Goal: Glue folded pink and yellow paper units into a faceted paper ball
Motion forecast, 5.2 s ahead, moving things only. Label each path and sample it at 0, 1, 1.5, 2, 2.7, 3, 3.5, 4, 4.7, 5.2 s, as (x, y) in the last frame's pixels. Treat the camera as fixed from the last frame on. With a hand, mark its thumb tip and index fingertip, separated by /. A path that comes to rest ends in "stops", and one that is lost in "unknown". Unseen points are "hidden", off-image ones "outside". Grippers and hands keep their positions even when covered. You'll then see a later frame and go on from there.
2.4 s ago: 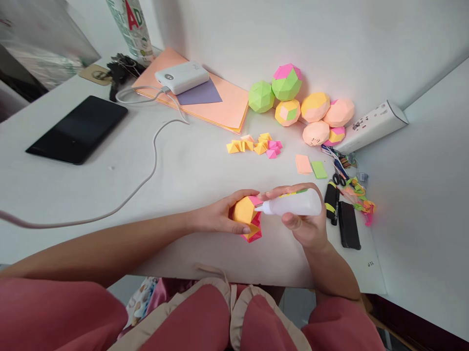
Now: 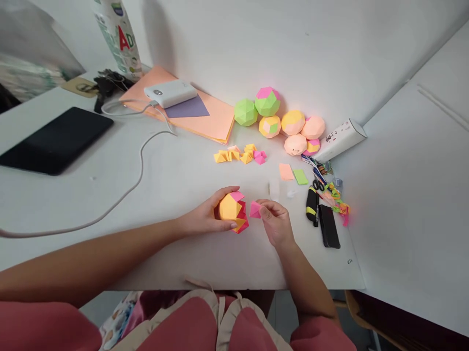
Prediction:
folded pink paper unit: (256, 210) (247, 213) (246, 212) (246, 213) (244, 215) (242, 217) (241, 217) (242, 222) stops
left hand: (236, 223)/(239, 189) (236, 228)/(241, 192) (236, 228)/(241, 191) (236, 228)/(241, 191) (237, 230)/(242, 193) (235, 213)/(240, 192) (235, 212)/(239, 192) (236, 217)/(240, 193) (239, 231)/(244, 191) (238, 230)/(247, 195)
right hand: (262, 206)/(260, 208) (252, 209)/(249, 209) (252, 208)/(249, 210) (252, 209)/(249, 210) (249, 212)/(247, 215) (248, 213)/(246, 216) (247, 214)/(245, 217) (243, 216)/(242, 221) stops

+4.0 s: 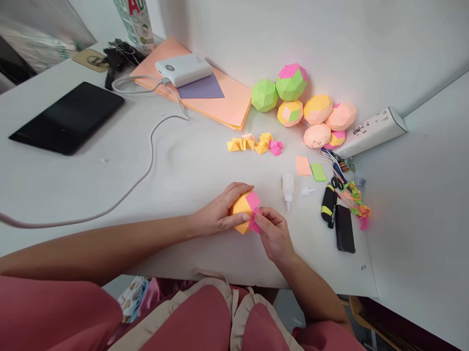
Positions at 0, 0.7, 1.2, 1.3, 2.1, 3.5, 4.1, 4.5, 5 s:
pink and yellow unfinished paper ball: (246, 212) (249, 209) (249, 211) (250, 211) (246, 215) (243, 231) stops
small white glue bottle: (288, 187) (288, 187) (288, 187) (288, 187) (288, 187) (301, 224) (298, 228) (297, 226) (294, 226)
folded pink paper unit: (255, 221) (255, 219) (254, 221) (254, 221) (253, 219) (252, 230) stops
left hand: (249, 215)/(255, 189) (251, 230)/(260, 187) (250, 228)/(262, 192) (250, 231)/(262, 192) (248, 237)/(264, 194) (247, 238)/(266, 215) stops
right hand: (257, 215)/(255, 220) (259, 213)/(258, 219) (257, 213)/(258, 221) (258, 213)/(257, 221) (279, 205)/(268, 220) (291, 240)/(299, 213) (285, 246)/(296, 215) (287, 244)/(295, 214) (283, 244)/(292, 215)

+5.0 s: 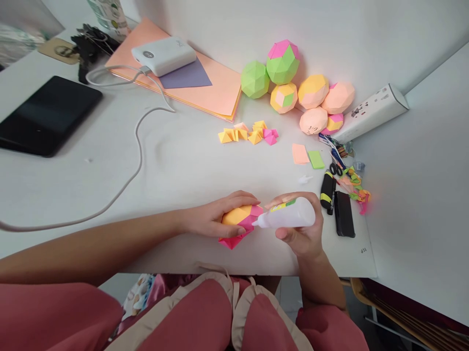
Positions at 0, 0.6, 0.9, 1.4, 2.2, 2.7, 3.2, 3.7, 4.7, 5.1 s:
pink and yellow unfinished paper ball: (238, 223) (238, 223) (239, 219) (234, 204) (234, 205) (237, 201) (236, 206) (239, 211) (237, 214) (237, 225)
small white glue bottle: (289, 214) (288, 212) (300, 182) (283, 138) (283, 141) (278, 143) (278, 146) (276, 182) (275, 180) (286, 171)
folded pink paper unit: (248, 222) (248, 221) (248, 209) hidden hidden hidden hidden hidden hidden hidden
folded pink paper unit: hidden hidden hidden hidden hidden hidden (270, 140) (253, 177) (253, 182) (259, 196)
left hand: (244, 230)/(264, 206) (243, 228)/(262, 204) (244, 218)/(258, 194) (238, 188)/(249, 184) (235, 185)/(249, 185) (242, 212)/(249, 177) (243, 208)/(252, 179) (244, 216)/(260, 185) (244, 216)/(258, 187) (243, 233)/(263, 200)
right hand: (278, 234)/(287, 204) (281, 228)/(288, 200) (313, 175)/(296, 175) (297, 121)/(282, 124) (288, 125)/(289, 131) (284, 127)/(285, 134) (286, 129)/(284, 136) (285, 171)/(268, 181) (283, 166)/(269, 177) (286, 169)/(281, 158)

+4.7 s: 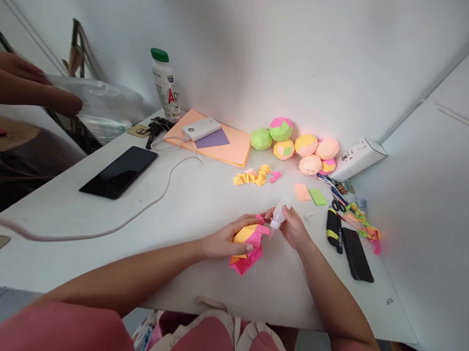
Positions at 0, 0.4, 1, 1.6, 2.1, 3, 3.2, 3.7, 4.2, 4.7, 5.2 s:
pink and yellow unfinished paper ball: (247, 247) (247, 258) (246, 257) (246, 257) (246, 257) (248, 251) (249, 250) (250, 252) (250, 252) (248, 234) (250, 244)
small white glue bottle: (278, 215) (287, 208) (285, 210) (283, 210) (284, 209) (284, 222) (281, 217) (282, 217) (284, 218) stops
folded pink paper unit: (260, 217) (265, 230) (264, 230) (264, 230) (264, 229) (263, 220) (261, 218) (262, 217) (262, 217) (274, 236) (271, 235)
left hand: (254, 248)/(265, 222) (252, 265)/(269, 234) (253, 268)/(269, 234) (252, 267)/(268, 234) (253, 266)/(269, 234) (255, 259)/(267, 225) (254, 257)/(267, 223) (251, 259)/(268, 224) (251, 257)/(267, 223) (254, 240)/(258, 214) (254, 242)/(263, 220)
right hand: (284, 204)/(273, 213) (286, 207)/(282, 198) (280, 212)/(278, 207) (278, 213)/(276, 208) (278, 212)/(278, 206) (277, 211)/(285, 215) (271, 217)/(281, 217) (267, 219)/(265, 216) (267, 218)/(266, 220) (279, 234)/(278, 237) (276, 232)/(277, 235)

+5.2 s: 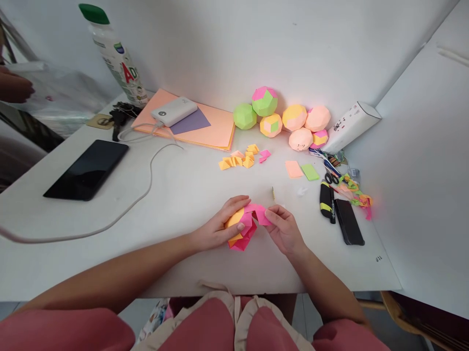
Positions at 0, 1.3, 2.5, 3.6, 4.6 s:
folded pink paper unit: (262, 215) (259, 219) (257, 224) (256, 229) (255, 229)
left hand: (244, 224)/(253, 202) (244, 236)/(256, 206) (245, 230)/(256, 207) (246, 234)/(253, 203) (247, 234)/(252, 203)
right hand: (266, 212)/(268, 215) (263, 215)/(265, 219) (261, 217)/(261, 220) (262, 222)/(265, 229) (261, 222)/(265, 228)

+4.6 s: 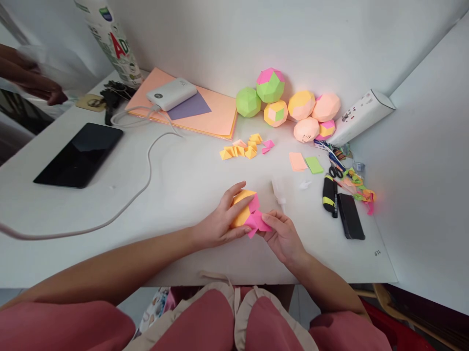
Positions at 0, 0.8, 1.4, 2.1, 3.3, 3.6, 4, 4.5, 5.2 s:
left hand: (249, 227)/(256, 196) (249, 227)/(256, 197) (249, 229)/(258, 198) (249, 231)/(260, 203) (247, 232)/(260, 206) (246, 228)/(261, 205) (246, 223)/(263, 207) stops
right hand: (264, 215)/(268, 222) (265, 215)/(268, 223) (263, 216)/(260, 215) (261, 214)/(259, 218) (259, 219)/(262, 228) stops

